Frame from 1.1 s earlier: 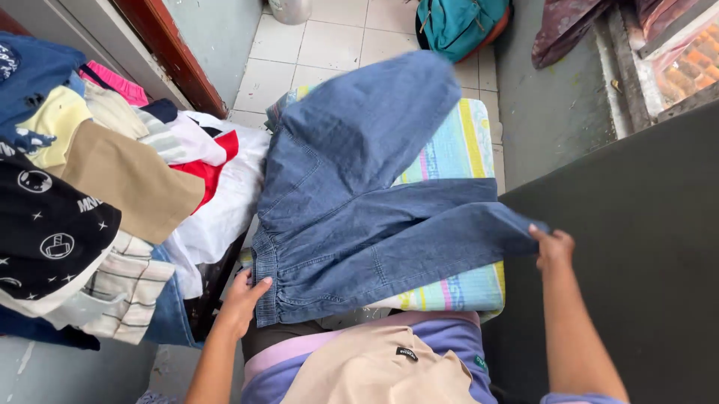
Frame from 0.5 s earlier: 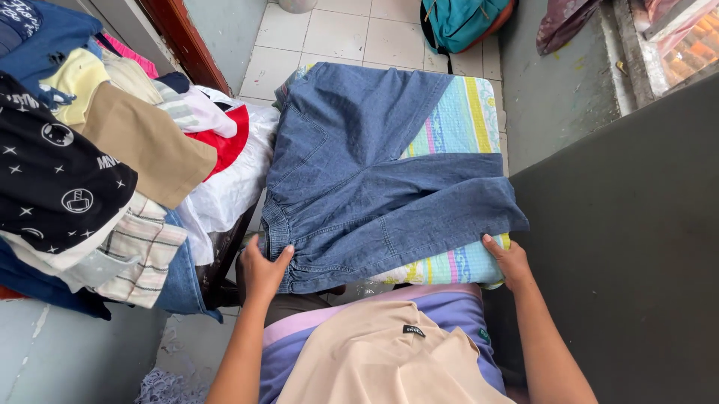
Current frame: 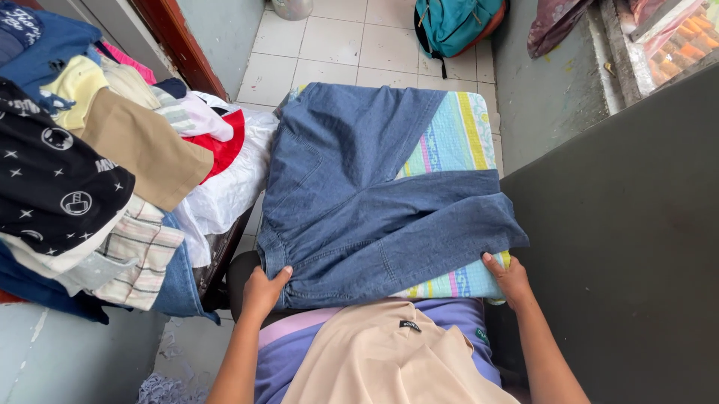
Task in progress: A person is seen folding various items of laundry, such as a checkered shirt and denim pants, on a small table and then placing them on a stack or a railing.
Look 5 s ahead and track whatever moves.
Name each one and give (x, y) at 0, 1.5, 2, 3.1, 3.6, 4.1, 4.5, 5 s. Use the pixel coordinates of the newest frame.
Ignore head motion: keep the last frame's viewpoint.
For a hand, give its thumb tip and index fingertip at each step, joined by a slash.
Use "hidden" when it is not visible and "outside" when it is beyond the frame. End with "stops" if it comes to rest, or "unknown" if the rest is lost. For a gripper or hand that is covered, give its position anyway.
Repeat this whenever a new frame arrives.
blue denim pants: (365, 202) (366, 205) (362, 203) (371, 198) (383, 214) (388, 222) (390, 229) (393, 226)
left hand: (289, 267)/(260, 269) (260, 272)/(243, 267) (260, 284)/(246, 274) (282, 102)/(277, 115) (396, 143)/(393, 138) (344, 273)/(355, 240) (272, 238)/(279, 224) (251, 271)/(258, 266)
right hand: (484, 254)/(496, 263) (542, 246)/(551, 248) (549, 239)/(577, 237) (418, 208)/(439, 190) (415, 209)/(436, 190) (431, 211)/(431, 195) (487, 202)/(485, 199) (502, 166)/(499, 163)

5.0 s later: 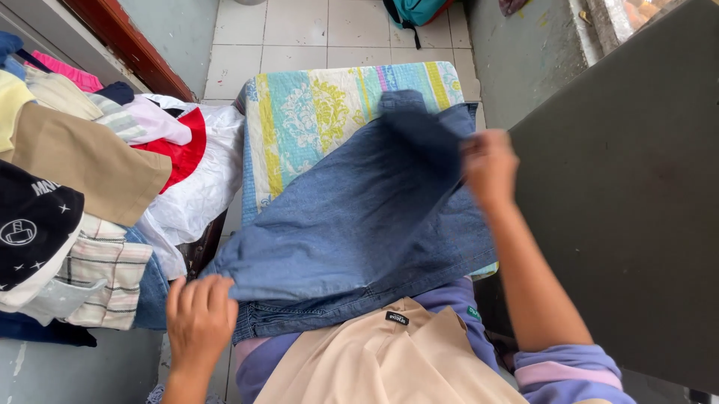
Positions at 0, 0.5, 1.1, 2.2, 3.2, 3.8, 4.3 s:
blue denim pants: (365, 224) (375, 226) (366, 231) (348, 239) (352, 234) stops
left hand: (221, 290)/(228, 284) (264, 337)/(265, 324) (248, 313)/(240, 310) (250, 226)/(240, 212) (297, 197)/(292, 203) (306, 221)/(305, 225) (285, 215)/(288, 194)
right hand: (473, 146)/(470, 144) (515, 230)/(513, 230) (487, 227)/(501, 238) (458, 186)/(461, 168) (471, 173)/(467, 168) (477, 170)/(467, 163) (388, 192)/(398, 168)

